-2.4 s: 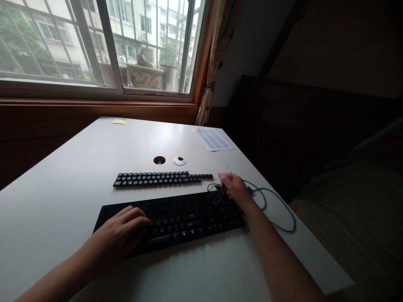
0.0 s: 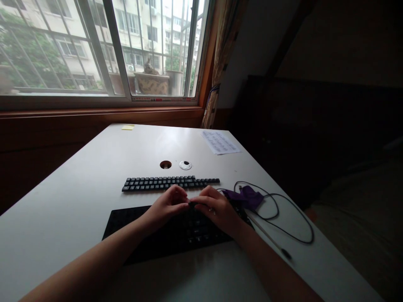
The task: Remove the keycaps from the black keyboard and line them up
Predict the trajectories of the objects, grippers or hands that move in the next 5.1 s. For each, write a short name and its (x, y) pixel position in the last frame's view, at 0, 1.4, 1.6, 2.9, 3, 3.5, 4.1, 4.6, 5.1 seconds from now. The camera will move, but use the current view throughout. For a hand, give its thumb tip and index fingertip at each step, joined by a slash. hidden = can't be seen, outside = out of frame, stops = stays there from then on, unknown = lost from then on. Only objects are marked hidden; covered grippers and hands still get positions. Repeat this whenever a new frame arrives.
wire keycap puller: (214, 198) (221, 191) (223, 188) (224, 193) stops
black keycap: (191, 204) (208, 190) (211, 188) (211, 186) (210, 186) (209, 184) stops
left hand: (192, 205)/(187, 198) (188, 205)/(191, 205) (189, 209)/(192, 209) stops
right hand: (198, 207)/(191, 200) (211, 192)/(207, 189) (213, 188)/(211, 188) (218, 189)/(212, 186) (217, 189)/(211, 186) (216, 189)/(209, 184) stops

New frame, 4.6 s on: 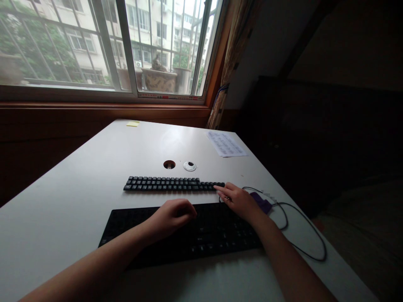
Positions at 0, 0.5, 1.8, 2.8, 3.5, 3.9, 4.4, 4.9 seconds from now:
wire keycap puller: (228, 198) (228, 197) (252, 211) (252, 210) (252, 212) (253, 214) (225, 223) (215, 228)
black keycap: hidden hidden hidden hidden hidden (238, 217) (201, 220) (196, 218)
left hand: (192, 216)/(196, 218) (192, 216)/(196, 218) (202, 251)/(209, 237) (202, 250)/(209, 238) (201, 250)/(208, 238) (201, 246)/(208, 236) (197, 222)/(199, 221) (197, 221)/(191, 220)
right hand: (221, 194)/(214, 187) (221, 193)/(215, 186) (244, 205)/(249, 220) (252, 195)/(251, 208) (249, 198)/(249, 212) (252, 200)/(251, 213) (223, 221)/(221, 228) (213, 233)/(209, 230)

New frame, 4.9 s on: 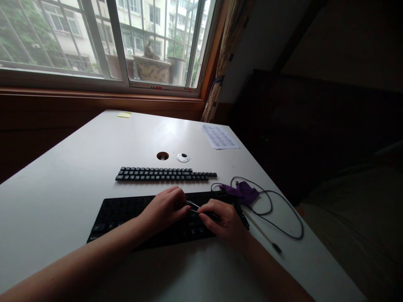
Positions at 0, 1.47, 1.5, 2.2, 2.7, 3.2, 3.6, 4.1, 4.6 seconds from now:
wire keycap puller: (205, 212) (197, 228) (197, 228) (211, 218) (212, 223) (214, 223) (229, 186) (224, 183) hidden
black keycap: (187, 204) hidden hidden (190, 201) (192, 207) (194, 211) (216, 182) (212, 181) (212, 182)
left hand: (188, 207)/(183, 206) (182, 213)/(183, 212) (182, 213)/(183, 213) (189, 203)/(186, 204) (193, 209)/(190, 210) (192, 211)/(192, 211) (192, 226)/(200, 220) (192, 233)/(203, 226) (193, 232)/(200, 228)
right hand: (203, 216)/(199, 214) (189, 234)/(193, 227) (189, 234)/(193, 227) (205, 214)/(205, 213) (199, 220)/(196, 206) (200, 217)/(195, 208) (220, 185)/(217, 182) (215, 182)/(212, 181) (218, 183)/(213, 179)

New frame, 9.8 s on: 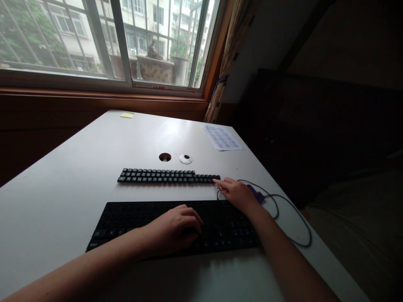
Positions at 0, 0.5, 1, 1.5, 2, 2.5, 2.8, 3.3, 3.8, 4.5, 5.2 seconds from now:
wire keycap puller: hidden hidden (231, 183) (251, 191) (260, 212) (253, 211) (255, 209) (257, 212) (256, 208) (216, 200) (212, 201)
black keycap: hidden hidden hidden hidden hidden hidden hidden hidden (242, 213) (198, 207) (194, 207)
left hand: (196, 237)/(202, 237) (195, 235)/(202, 237) (196, 236)/(202, 237) (196, 236)/(202, 237) (195, 236)/(202, 237) (195, 236)/(202, 236) (195, 236)/(202, 237) (196, 235)/(202, 236) (196, 236)/(203, 237) (194, 214)/(196, 208) (191, 213)/(190, 212)
right hand: (221, 187)/(214, 180) (221, 187)/(214, 180) (226, 180)/(220, 175) (252, 183)/(246, 193) (247, 205)/(252, 217) (252, 200)/(251, 208) (254, 197)/(253, 205) (249, 204)/(253, 216) (256, 194)/(255, 203) (218, 185)/(215, 195) (214, 188)/(210, 197)

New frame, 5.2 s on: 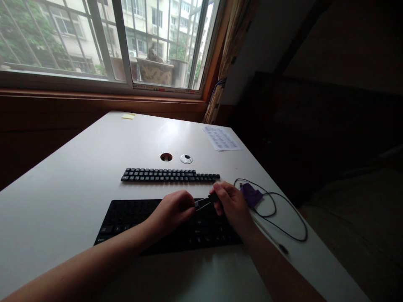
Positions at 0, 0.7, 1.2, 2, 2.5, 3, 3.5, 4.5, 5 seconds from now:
wire keycap puller: (213, 197) (223, 193) (216, 203) (236, 183) (230, 183) (233, 189) (233, 188) (231, 188) (245, 179)
black keycap: (196, 204) (194, 198) (196, 201) (223, 180) (220, 181) (219, 181) stops
left hand: (193, 209)/(193, 208) (195, 202)/(192, 201) (195, 205)/(192, 202) (193, 216)/(199, 216) (193, 218)/(198, 219) stops
right hand: (215, 185)/(211, 194) (230, 182)/(222, 191) (203, 203)/(200, 199) (226, 184)/(225, 181) (222, 183)/(219, 181) (226, 187)/(220, 182) (225, 186)/(218, 180) (225, 185)/(218, 178) (240, 175)/(235, 176)

